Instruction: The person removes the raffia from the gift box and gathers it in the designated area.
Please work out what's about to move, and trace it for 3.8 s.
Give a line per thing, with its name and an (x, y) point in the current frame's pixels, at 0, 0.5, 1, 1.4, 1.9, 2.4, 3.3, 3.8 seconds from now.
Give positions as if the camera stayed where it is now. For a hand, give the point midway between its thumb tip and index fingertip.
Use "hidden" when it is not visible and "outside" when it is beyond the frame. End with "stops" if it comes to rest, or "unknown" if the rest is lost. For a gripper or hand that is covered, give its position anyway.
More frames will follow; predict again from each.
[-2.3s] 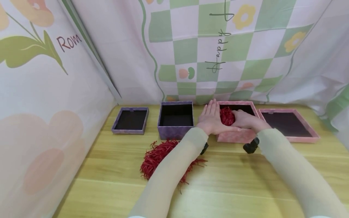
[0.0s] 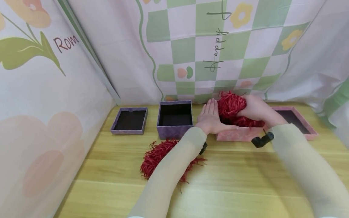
bunch of red raffia: (234, 108) (245, 96) (259, 91) (267, 115) (254, 149) (250, 162) (249, 160) (253, 161)
right hand: (241, 109) (251, 94) (265, 94) (273, 115) (261, 149) (257, 162) (257, 157) (263, 148)

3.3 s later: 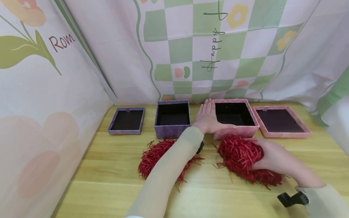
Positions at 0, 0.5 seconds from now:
right hand: (253, 155) (258, 146)

